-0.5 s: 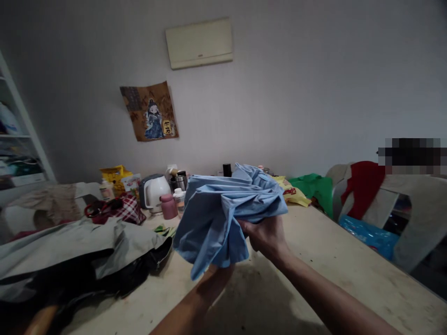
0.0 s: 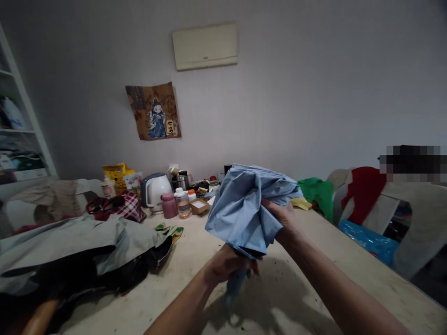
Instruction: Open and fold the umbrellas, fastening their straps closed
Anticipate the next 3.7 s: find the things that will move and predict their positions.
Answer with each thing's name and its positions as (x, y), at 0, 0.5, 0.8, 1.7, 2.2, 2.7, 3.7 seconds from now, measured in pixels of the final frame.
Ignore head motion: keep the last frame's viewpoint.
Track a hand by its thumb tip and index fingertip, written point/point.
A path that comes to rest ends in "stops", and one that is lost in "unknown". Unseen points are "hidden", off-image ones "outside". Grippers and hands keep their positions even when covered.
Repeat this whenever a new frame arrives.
light blue folding umbrella: (246, 212) (246, 211) (256, 211) (247, 209) (254, 209) (262, 207) (244, 217)
right hand: (258, 199)/(259, 187) (250, 201)/(260, 189) (257, 198)/(258, 186) (244, 214)/(244, 211) (245, 205)/(250, 199) (258, 202)/(258, 191) (253, 203)/(246, 205)

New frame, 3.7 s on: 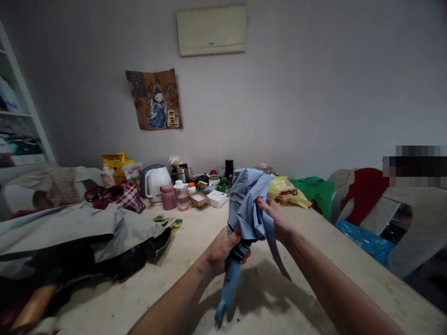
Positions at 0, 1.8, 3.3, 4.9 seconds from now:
light blue folding umbrella: (246, 212) hidden (219, 199) (255, 221)
right hand: (256, 198)/(248, 200) (253, 231)/(246, 231) (247, 209)/(249, 217) (254, 193)/(278, 171)

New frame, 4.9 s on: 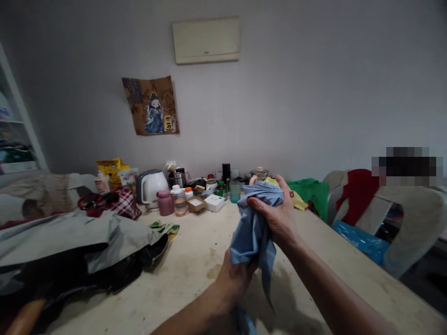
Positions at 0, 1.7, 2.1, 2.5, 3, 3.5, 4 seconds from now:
left hand: (263, 261)/(260, 246) (243, 264)/(241, 281) unknown
right hand: (249, 197)/(273, 175) (251, 198)/(268, 178) (252, 197)/(271, 179) (259, 189)/(276, 178) (259, 198)/(270, 175) (249, 197)/(267, 178) (247, 199)/(262, 182)

